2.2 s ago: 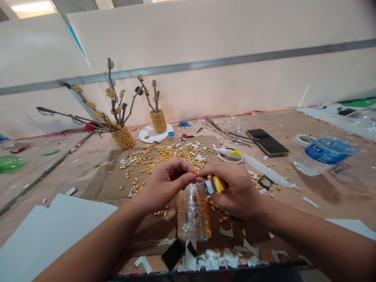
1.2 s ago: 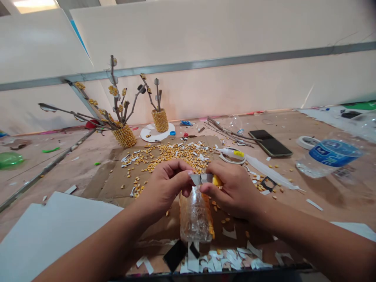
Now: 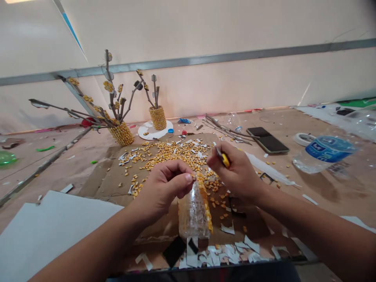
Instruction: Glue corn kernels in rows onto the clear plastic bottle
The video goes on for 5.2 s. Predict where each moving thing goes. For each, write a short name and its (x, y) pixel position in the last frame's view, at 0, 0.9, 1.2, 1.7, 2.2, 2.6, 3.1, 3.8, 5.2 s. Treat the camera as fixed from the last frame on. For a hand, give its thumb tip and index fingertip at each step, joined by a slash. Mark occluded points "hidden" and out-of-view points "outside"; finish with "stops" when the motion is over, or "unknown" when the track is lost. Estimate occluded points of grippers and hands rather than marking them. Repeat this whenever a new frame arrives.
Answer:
yellow utility knife: (224, 158) (220, 182) (216, 189) (214, 183) (212, 179) (221, 158) (219, 160) (219, 168) (210, 180)
left hand: (196, 176)/(190, 182) (193, 173)/(194, 172) (193, 184)/(192, 171) (193, 188)/(192, 173) (194, 188)/(192, 173) (160, 150)/(159, 154) (165, 168)/(167, 170) (184, 163)/(178, 163) (199, 175)/(193, 179)
right hand: (205, 159)/(215, 163) (217, 189)/(210, 189) (219, 195)/(209, 198) (204, 193)/(207, 191) (203, 191)/(203, 183) (205, 170)/(210, 168) (203, 167)/(209, 169) (201, 172)/(213, 175) (196, 186)/(208, 185)

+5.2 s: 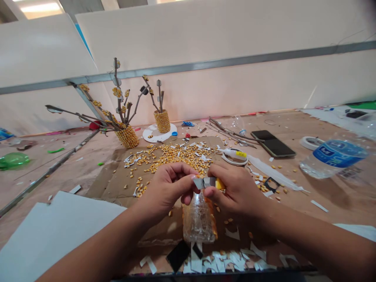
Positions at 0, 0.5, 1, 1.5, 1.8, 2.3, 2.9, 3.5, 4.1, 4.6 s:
clear plastic bottle with corn kernel rows: (199, 217) (199, 217) (199, 217) (199, 217) (199, 217) (197, 209) stops
yellow utility knife: (215, 183) (214, 186) (228, 170) (225, 183) (232, 188) (224, 211) (225, 204) (225, 200) stops
yellow corn kernel: hidden hidden (196, 179) (204, 180) (209, 181) hidden hidden hidden hidden hidden
left hand: (204, 178)/(199, 183) (208, 184)/(198, 185) (202, 179)/(195, 183) (210, 186)/(208, 185) (211, 191)/(213, 182) (198, 185)/(197, 175) (200, 187)/(197, 176) (201, 187)/(198, 177) stops
right hand: (201, 190)/(213, 189) (201, 195)/(212, 193) (208, 170)/(216, 172) (215, 184)/(209, 183) (219, 184)/(214, 183) (222, 197)/(211, 205) (224, 193)/(211, 202) (223, 191)/(213, 197) (220, 191)/(213, 196) (223, 189)/(212, 194)

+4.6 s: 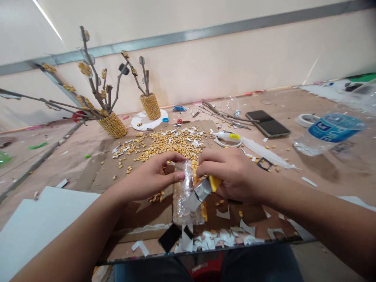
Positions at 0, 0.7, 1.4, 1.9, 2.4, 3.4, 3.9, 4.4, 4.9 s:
clear plastic bottle with corn kernel rows: (189, 194) (188, 194) (188, 194) (181, 191) (178, 183) (182, 180) (191, 176) (197, 173) (201, 164)
yellow utility knife: (210, 184) (211, 184) (210, 184) (214, 149) hidden hidden hidden hidden hidden
left hand: (190, 174)/(187, 164) (189, 173)/(187, 164) (190, 173)/(187, 165) (174, 177)/(173, 165) (166, 178)/(157, 166) (177, 184)/(186, 147) (172, 168)/(185, 149) (174, 176)/(180, 146) (181, 165)/(173, 163)
right hand: (211, 173)/(199, 179) (211, 167)/(200, 175) (210, 167)/(199, 174) (210, 153)/(212, 149) (192, 163)/(194, 160) (193, 184)/(193, 152) (194, 165)/(198, 141) (201, 151)/(196, 140) (202, 144)/(198, 140)

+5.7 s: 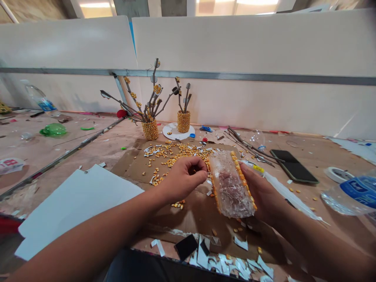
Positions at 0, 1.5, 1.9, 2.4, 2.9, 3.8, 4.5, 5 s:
clear plastic bottle with corn kernel rows: (231, 184) (240, 169) (228, 179) (213, 175) (215, 174) (212, 176) stops
white glue bottle with yellow label: (257, 168) (257, 168) (257, 168) (257, 168) (252, 155) (269, 177) (265, 181) (267, 181)
left hand: (208, 176)/(202, 178) (166, 138)/(160, 128) (228, 169)/(220, 168) (214, 165)/(209, 166) (211, 165)/(213, 169) (210, 162)/(209, 172) (215, 165)/(213, 174) (214, 165)/(214, 171)
right hand: (236, 165)/(228, 163) (247, 154)/(234, 157) (236, 162)/(237, 161) (250, 153)/(252, 155) (244, 158)/(246, 157) (256, 166)/(260, 176) (254, 172)/(260, 181) (257, 171)/(262, 181)

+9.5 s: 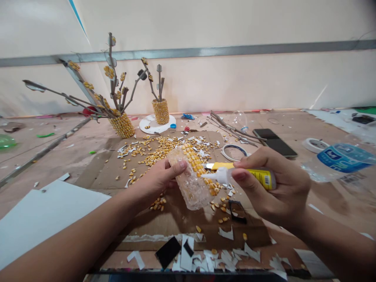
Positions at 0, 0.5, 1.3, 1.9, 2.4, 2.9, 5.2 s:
clear plastic bottle with corn kernel rows: (190, 177) (188, 174) (184, 170) (185, 171) (189, 176) hidden (177, 165)
white glue bottle with yellow label: (247, 179) (249, 182) (252, 184) (253, 183) (252, 183) (249, 184) (246, 182)
left hand: (187, 163)/(192, 171) (186, 158)/(193, 166) (182, 154)/(187, 166) (183, 154)/(188, 167) (187, 158)/(192, 168) unknown
right hand: (228, 171)/(240, 179) (230, 174)/(240, 180) (232, 177)/(241, 182) (232, 176)/(243, 181) (232, 178)/(240, 181) (229, 180)/(237, 181) (246, 183)/(225, 183)

